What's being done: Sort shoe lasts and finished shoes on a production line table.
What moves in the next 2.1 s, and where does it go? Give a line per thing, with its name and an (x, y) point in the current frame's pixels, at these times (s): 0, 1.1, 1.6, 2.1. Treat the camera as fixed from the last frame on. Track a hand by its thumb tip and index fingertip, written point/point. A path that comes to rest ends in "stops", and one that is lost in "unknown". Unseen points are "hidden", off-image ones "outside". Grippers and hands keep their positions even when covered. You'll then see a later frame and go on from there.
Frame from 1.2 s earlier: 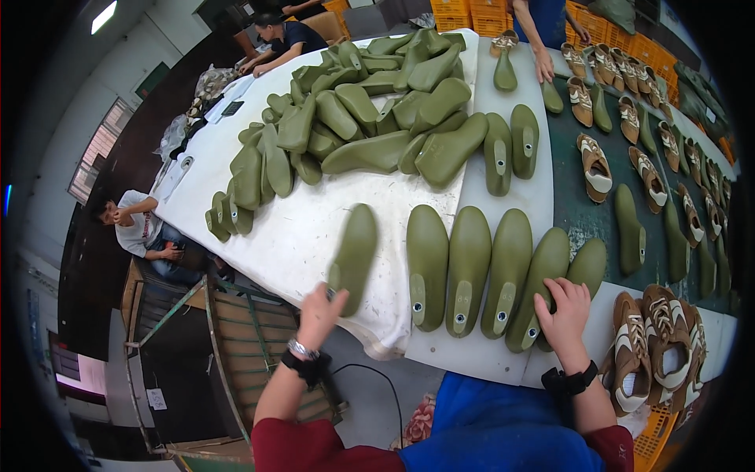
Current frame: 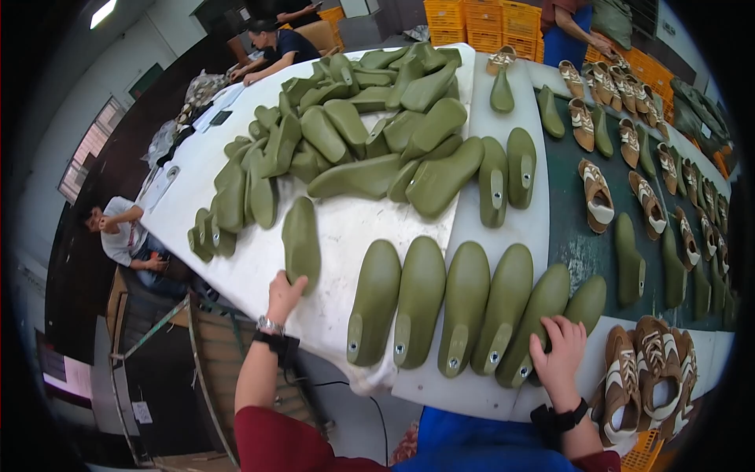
green plastic shoe last: (301, 244) (348, 288) (353, 287) (375, 287)
left hand: (303, 278)/(288, 279) (335, 270)/(335, 286) (352, 276)/(341, 276) (475, 199)/(470, 162)
right hand: (535, 340)/(546, 322) (529, 330)/(542, 315) (521, 334)/(535, 318) (515, 339)/(530, 322)

